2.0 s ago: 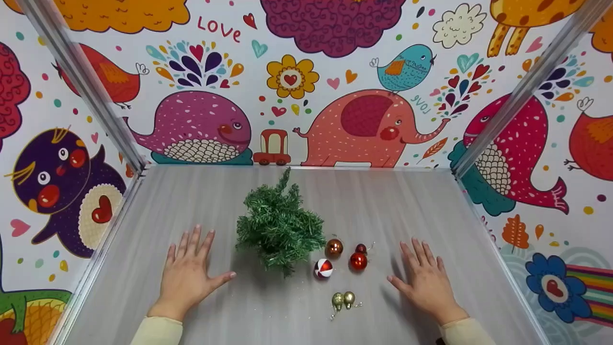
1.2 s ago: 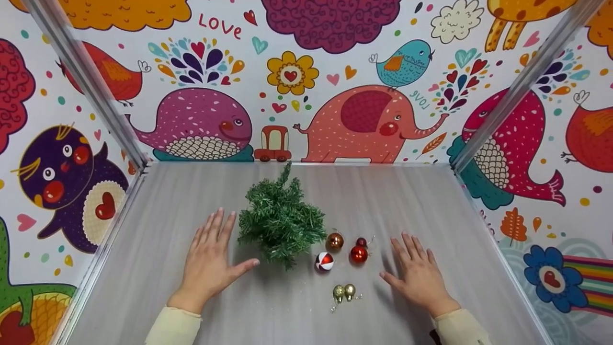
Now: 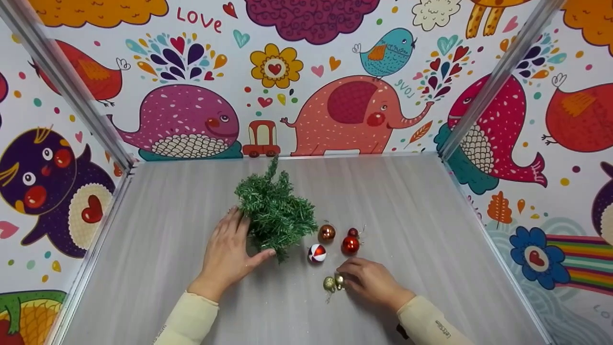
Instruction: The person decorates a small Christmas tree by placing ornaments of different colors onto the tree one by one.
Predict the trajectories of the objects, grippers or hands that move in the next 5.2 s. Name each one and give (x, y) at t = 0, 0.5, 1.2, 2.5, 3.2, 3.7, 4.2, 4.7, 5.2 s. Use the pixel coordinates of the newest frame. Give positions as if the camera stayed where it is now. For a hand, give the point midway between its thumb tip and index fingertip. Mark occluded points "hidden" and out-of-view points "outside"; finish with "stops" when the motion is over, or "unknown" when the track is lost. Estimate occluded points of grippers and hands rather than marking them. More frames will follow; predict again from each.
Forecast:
small shiny gold ornament: (339, 281) (341, 281) (344, 263) (308, 251) (299, 251) (292, 250) (290, 251) (290, 256) hidden
left hand: (260, 236) (260, 237) (260, 237) (262, 238) (266, 241) (273, 252) (278, 256) (271, 253) (269, 253)
right hand: (341, 281) (342, 284) (344, 267) (307, 257) (299, 257) (292, 257) (290, 259) (290, 262) (285, 265)

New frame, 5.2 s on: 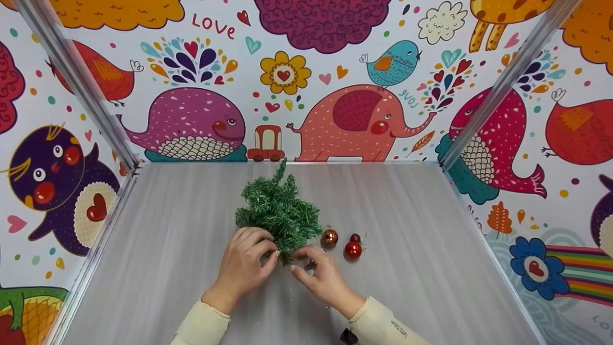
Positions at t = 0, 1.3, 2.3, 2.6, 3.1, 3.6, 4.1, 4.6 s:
right hand: (290, 267) (283, 260) (287, 252) (288, 251) (289, 249) (291, 250) stops

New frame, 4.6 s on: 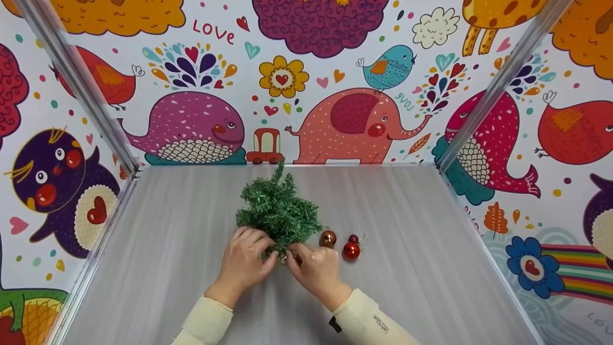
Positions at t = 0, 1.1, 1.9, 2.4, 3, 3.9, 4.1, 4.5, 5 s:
small glittery gold ornament: hidden (328, 288) (330, 287) (329, 289) (327, 288) (326, 288) (323, 287) (321, 271) (313, 263)
left hand: (274, 252) (287, 233) (284, 234) (279, 234) (271, 233) (268, 233) (269, 234) (271, 234) (276, 235)
right hand: (289, 254) (334, 274) (333, 287) (331, 290) (326, 290) (326, 291) (325, 289) (320, 276) (311, 266)

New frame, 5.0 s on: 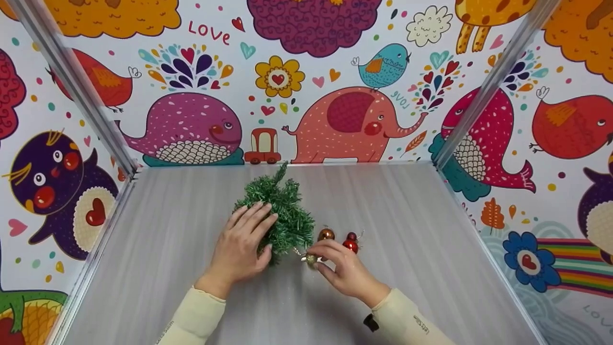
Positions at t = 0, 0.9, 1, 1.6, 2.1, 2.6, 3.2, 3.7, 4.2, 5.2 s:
small glittery gold ornament: (311, 260) (296, 254) (296, 255) (290, 261) (290, 263) (283, 260) (283, 262) (283, 264) (282, 259) (282, 254)
left hand: (274, 233) (285, 257) (283, 255) (276, 255) (273, 257) (277, 254) (279, 255) (274, 257) (272, 253) (272, 247)
right hand: (309, 263) (297, 259) (297, 259) (292, 266) (291, 269) (288, 263) (284, 260) (287, 261) (288, 256) (288, 247)

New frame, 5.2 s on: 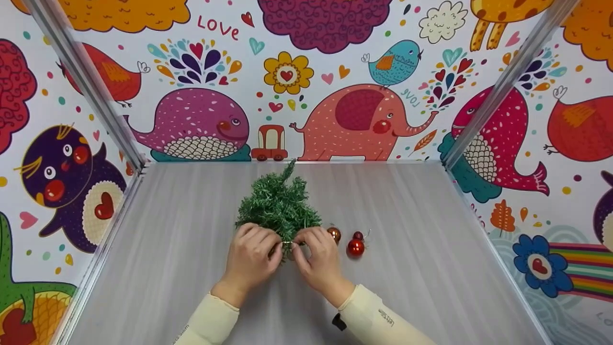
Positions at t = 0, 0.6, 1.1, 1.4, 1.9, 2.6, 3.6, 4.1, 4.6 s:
left hand: (279, 246) (279, 245) (278, 245) (278, 244) (279, 247) (277, 249) (289, 235) stops
right hand: (294, 246) (295, 244) (295, 244) (295, 243) (296, 249) (296, 250) (319, 240) (336, 250) (327, 256)

